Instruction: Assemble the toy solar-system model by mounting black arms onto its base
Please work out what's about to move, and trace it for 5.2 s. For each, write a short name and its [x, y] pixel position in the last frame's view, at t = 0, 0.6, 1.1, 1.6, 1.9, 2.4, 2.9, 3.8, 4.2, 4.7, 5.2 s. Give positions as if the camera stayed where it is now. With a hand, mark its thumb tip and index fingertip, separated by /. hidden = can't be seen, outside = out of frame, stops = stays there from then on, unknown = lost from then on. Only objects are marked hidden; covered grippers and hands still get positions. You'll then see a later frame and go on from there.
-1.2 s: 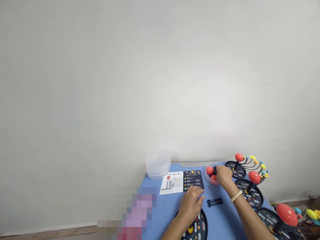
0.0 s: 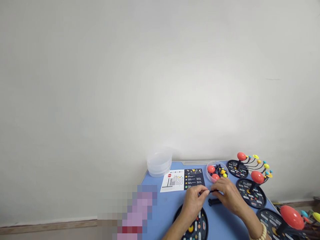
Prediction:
left hand: [207, 192]/[210, 193] [204, 195]/[211, 200] [204, 195]/[212, 200] [205, 195]/[212, 199] [205, 195]/[212, 197] [209, 202]/[213, 207] [209, 205]/[213, 210] [206, 200]/[212, 204] [205, 197]/[210, 202] [204, 198]/[209, 203] [203, 197]/[208, 200]
right hand: [215, 191]/[211, 193] [216, 192]/[212, 197] [216, 191]/[211, 198] [216, 193]/[211, 198] [223, 184]/[215, 186] [222, 199]/[213, 192] [222, 201]/[213, 198] [227, 190]/[219, 186] [227, 170]/[223, 171] [214, 168]/[216, 163] [223, 165]/[219, 163]

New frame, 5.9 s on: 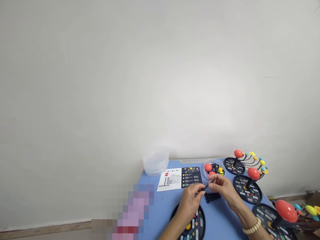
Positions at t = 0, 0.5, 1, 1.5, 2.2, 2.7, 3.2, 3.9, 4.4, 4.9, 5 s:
left hand: [203, 192]/[208, 188] [201, 192]/[210, 190] [201, 193]/[210, 194] [200, 194]/[207, 189] [203, 198]/[208, 192] [204, 198]/[209, 201] [203, 195]/[207, 205] [204, 195]/[205, 208] [203, 194]/[209, 198] [203, 196]/[207, 200] [203, 197]/[207, 203]
right hand: [208, 184]/[209, 182] [214, 188]/[208, 189] [215, 189]/[208, 190] [214, 190]/[208, 191] [220, 191]/[213, 192] [225, 195]/[219, 194] [223, 195]/[216, 193] [222, 189]/[215, 191] [219, 191]/[214, 190] [222, 190]/[216, 190] [223, 190]/[217, 192]

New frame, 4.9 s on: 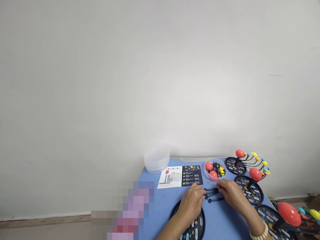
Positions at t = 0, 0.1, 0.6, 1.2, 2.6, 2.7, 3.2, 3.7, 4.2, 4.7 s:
black central post: hidden hidden hidden hidden hidden hidden hidden hidden [218, 161] [205, 178]
left hand: [203, 195]/[208, 199] [203, 196]/[207, 202] [203, 195]/[205, 206] [203, 194]/[204, 207] [203, 198]/[206, 203] [203, 196]/[206, 200] [200, 191]/[206, 195] [200, 191]/[204, 199] [199, 184]/[203, 188] [205, 187]/[205, 192]
right hand: [222, 189]/[216, 189] [223, 190]/[218, 192] [222, 193]/[216, 193] [222, 192]/[215, 194] [222, 198]/[216, 199] [221, 196]/[216, 195] [218, 164]/[217, 166] unknown

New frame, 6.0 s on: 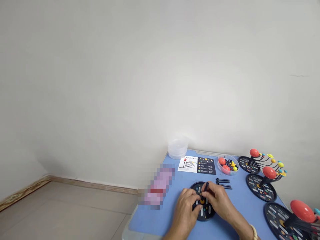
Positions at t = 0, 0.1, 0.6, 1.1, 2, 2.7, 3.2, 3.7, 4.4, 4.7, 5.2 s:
left hand: [198, 207]/[203, 203] [198, 207]/[203, 204] [197, 207]/[203, 202] [198, 206]/[203, 201] [196, 197]/[201, 201] [195, 199]/[200, 204] [197, 198]/[200, 204] [197, 197]/[199, 203] [196, 198]/[199, 204] stops
right hand: [204, 192]/[203, 195] [204, 191]/[202, 195] [205, 194]/[201, 198] [207, 196]/[200, 189] [204, 194]/[205, 199] [204, 194]/[206, 200] [204, 196]/[206, 201] [204, 193]/[204, 200] [204, 192]/[204, 199] [204, 192]/[204, 200] [202, 194]/[201, 199]

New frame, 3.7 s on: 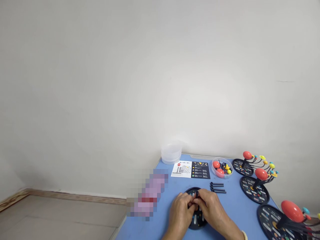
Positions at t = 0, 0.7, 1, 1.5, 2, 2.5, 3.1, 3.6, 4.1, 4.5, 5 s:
black central post: [196, 197] [196, 198] [195, 198] [195, 198] [202, 191] [200, 199] [204, 189] [197, 196] [197, 197] [194, 198] [200, 193]
left hand: [191, 204]/[193, 210] [190, 205]/[193, 211] [190, 205]/[193, 211] [188, 205]/[193, 210] [189, 207]/[196, 203] [193, 199]/[202, 187] [194, 206]/[198, 188] [191, 209]/[195, 195] stops
right hand: [197, 199]/[197, 206] [198, 198]/[198, 206] [198, 198]/[198, 207] [196, 201]/[195, 206] [199, 189]/[198, 189] [196, 201]/[192, 199] [201, 192]/[201, 197] [199, 198]/[198, 204] [200, 201]/[197, 205] [199, 200]/[198, 205] [199, 200]/[196, 201]

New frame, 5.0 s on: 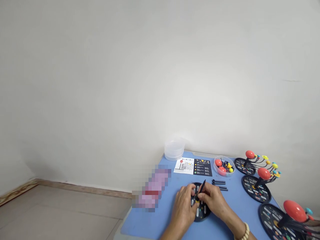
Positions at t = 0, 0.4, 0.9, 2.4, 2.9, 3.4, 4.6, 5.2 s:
long black plastic arm: [223, 190] [223, 190] [223, 190] [223, 190] [223, 190] [219, 188] [216, 161] [225, 162]

